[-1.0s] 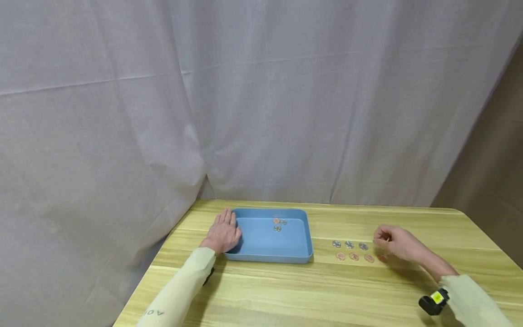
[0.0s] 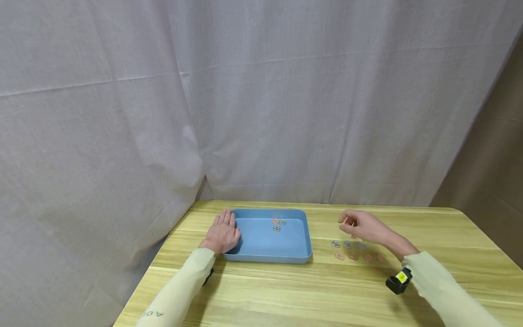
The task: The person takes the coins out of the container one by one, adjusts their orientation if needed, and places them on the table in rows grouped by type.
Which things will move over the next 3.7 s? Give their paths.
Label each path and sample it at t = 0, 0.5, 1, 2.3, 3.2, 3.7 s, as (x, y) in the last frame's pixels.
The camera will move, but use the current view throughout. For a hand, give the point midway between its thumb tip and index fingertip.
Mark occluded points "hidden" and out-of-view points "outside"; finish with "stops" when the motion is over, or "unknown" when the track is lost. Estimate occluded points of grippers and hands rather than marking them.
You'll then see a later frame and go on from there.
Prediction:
right hand: (347, 225) (325, 221) (307, 221) (284, 227) stops

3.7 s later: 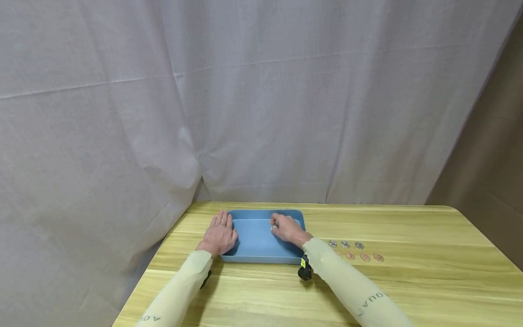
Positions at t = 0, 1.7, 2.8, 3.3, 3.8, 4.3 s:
silver coin: (275, 227) (313, 220) (359, 233) (373, 241) (375, 244) (373, 246)
right hand: (280, 227) (322, 218) (368, 230) (383, 239) (384, 242) (383, 243)

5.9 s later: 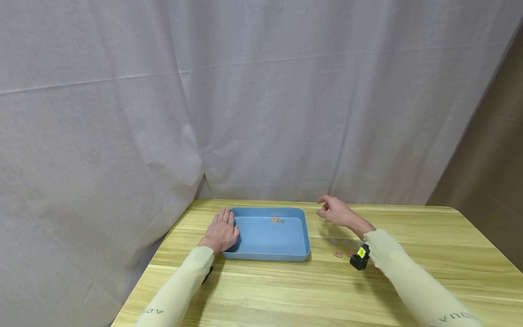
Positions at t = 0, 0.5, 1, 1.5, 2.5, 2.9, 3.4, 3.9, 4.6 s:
silver coin: (281, 220) (281, 220) (281, 220) (281, 220) (280, 221) (279, 221) (280, 221) (282, 222) (303, 222)
right hand: (325, 207) (303, 211) (290, 215) (290, 221) (289, 222) (286, 222) (284, 224) (288, 221) (311, 218)

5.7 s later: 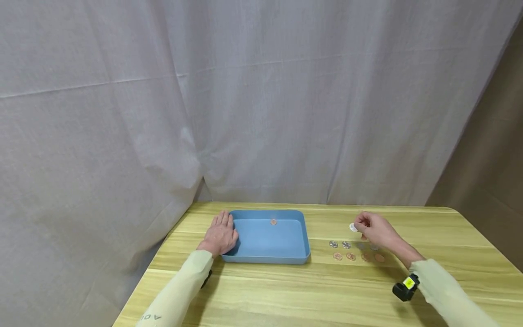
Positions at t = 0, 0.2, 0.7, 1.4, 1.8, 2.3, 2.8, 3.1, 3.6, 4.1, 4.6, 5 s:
silver coin: (353, 227) (365, 230) (380, 236) (388, 246) stops
right hand: (362, 225) (373, 228) (388, 234) (399, 245) (397, 245) (395, 241) (377, 228) (363, 219) (338, 213) (318, 212) (300, 216) (286, 218)

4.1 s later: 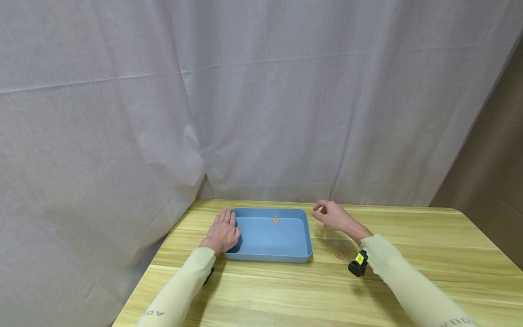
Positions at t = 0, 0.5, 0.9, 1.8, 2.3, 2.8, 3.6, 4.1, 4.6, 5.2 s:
copper coin: (275, 220) (275, 220) (275, 220) (276, 221) (278, 221) (279, 223) (280, 221) (286, 223) (301, 220) hidden
right hand: (321, 212) (303, 214) (289, 217) (283, 220) (285, 222) (287, 223) (286, 224) (291, 225) (305, 222) unknown

